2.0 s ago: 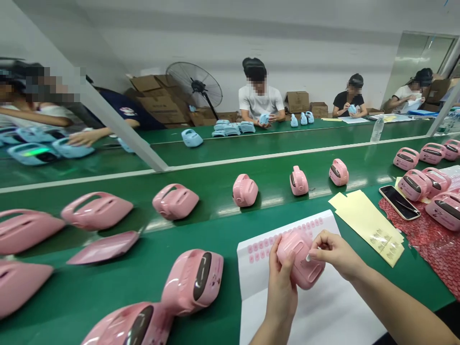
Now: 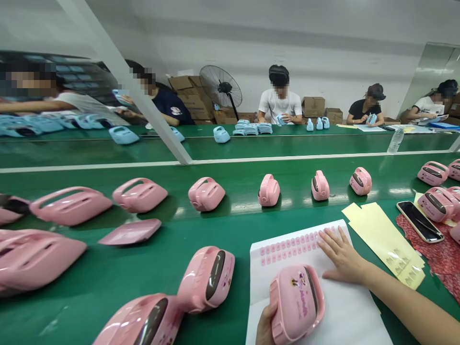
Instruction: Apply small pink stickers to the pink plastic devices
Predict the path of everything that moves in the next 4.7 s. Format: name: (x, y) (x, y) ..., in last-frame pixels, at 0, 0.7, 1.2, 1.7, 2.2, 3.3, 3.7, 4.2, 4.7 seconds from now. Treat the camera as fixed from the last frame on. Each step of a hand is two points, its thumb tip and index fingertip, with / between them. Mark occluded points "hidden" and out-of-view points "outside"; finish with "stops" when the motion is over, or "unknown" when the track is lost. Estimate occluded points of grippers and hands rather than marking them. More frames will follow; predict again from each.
pink plastic device with handle: (297, 303) (303, 262) (304, 261) (292, 248) (291, 253) (292, 256) (313, 296) (314, 299) (314, 300)
left hand: (279, 298)/(288, 287) (291, 259)/(301, 254) (293, 251)/(303, 250) (275, 246)/(288, 234) (272, 254)/(282, 239) (277, 256)/(286, 243) (311, 333)/(302, 262) (302, 334)/(302, 268) (306, 338)/(304, 266)
right hand: (323, 271)/(313, 242) (317, 228)/(318, 208) (325, 220)/(317, 207) (321, 238)/(324, 229) (313, 249)/(321, 241) (327, 266)/(319, 248) (325, 278)/(314, 239) (328, 285)/(310, 241) (329, 302)/(326, 253)

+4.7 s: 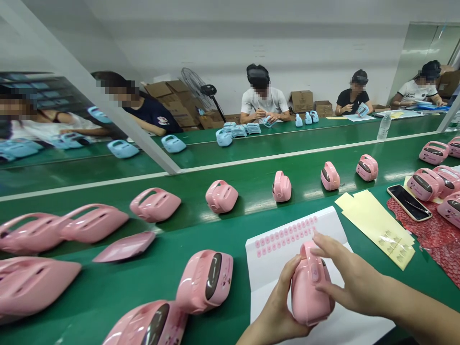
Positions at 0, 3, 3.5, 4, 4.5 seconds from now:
pink plastic device with handle: (311, 287) (333, 175) stops
pink plastic device with handle: (330, 176) hidden hidden (295, 265) (305, 257)
small clear printed label: hidden hidden hidden (386, 230) (314, 253)
right hand: (321, 288)/(313, 243) (386, 228)/(386, 230) (387, 225)/(389, 227) (387, 223)/(389, 229) (311, 248)/(317, 253)

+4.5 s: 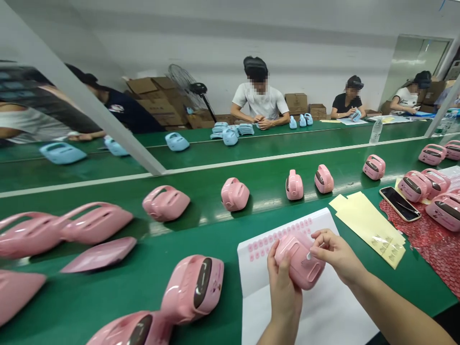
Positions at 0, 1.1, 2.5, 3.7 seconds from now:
pink plastic device with handle: (300, 260) hidden (280, 262) (282, 264)
right hand: (306, 250)/(312, 255) (316, 241)/(311, 235) (297, 257)/(306, 242) (311, 258)/(296, 242)

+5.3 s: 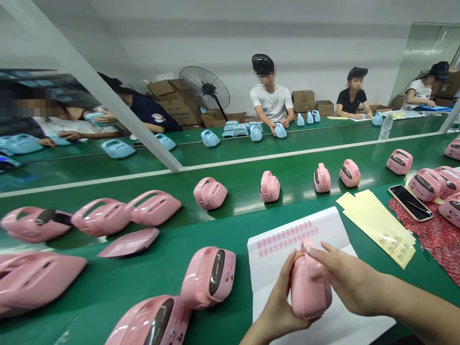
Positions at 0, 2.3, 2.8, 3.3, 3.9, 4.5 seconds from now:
pink plastic device with handle: (310, 283) (319, 177) stops
pink plastic device with handle: (322, 178) hidden hidden (300, 260) (307, 255) (304, 264)
small clear printed label: hidden hidden hidden (383, 230) (316, 256) hidden
right hand: (330, 272)/(312, 246) (345, 243)/(347, 228) (385, 232)/(385, 233) (382, 227)/(385, 234) (313, 254)/(319, 256) (325, 245)/(322, 245)

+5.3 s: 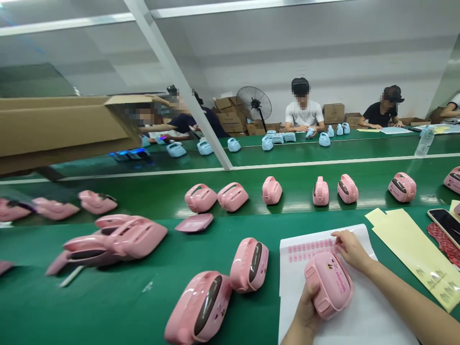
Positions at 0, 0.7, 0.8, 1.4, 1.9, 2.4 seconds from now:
pink plastic device with handle: (328, 283) (312, 260) (312, 259) (313, 260) (312, 261) (340, 290)
left hand: (318, 283)/(325, 269) (292, 256)/(308, 243) (293, 256)/(310, 243) (294, 257)/(310, 241) (299, 256)/(312, 243) (343, 326)/(328, 255)
right hand: (338, 242)/(330, 238) (332, 257)/(339, 247) (332, 256)/(340, 248) (331, 256)/(331, 246) (342, 275)/(325, 253) (351, 273)/(336, 238)

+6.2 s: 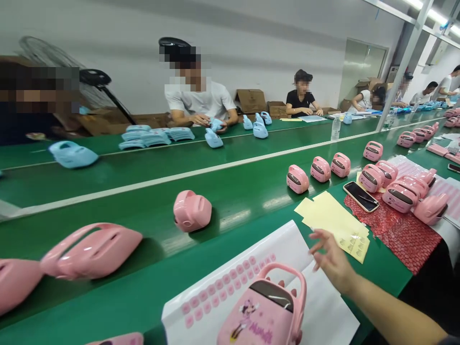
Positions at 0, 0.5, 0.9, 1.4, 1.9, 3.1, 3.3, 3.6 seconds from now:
pink plastic device with handle: hidden hidden hidden (270, 292) (267, 295) outside outside (245, 302)
small clear printed label: hidden hidden hidden (297, 276) (277, 291) hidden hidden hidden
right hand: (312, 254)/(312, 235) (344, 236)/(344, 237) (342, 239)/(345, 240) (297, 273)/(304, 271) (273, 290)/(282, 287) (280, 273)/(256, 260) (274, 259)/(253, 241) (266, 258)/(251, 236)

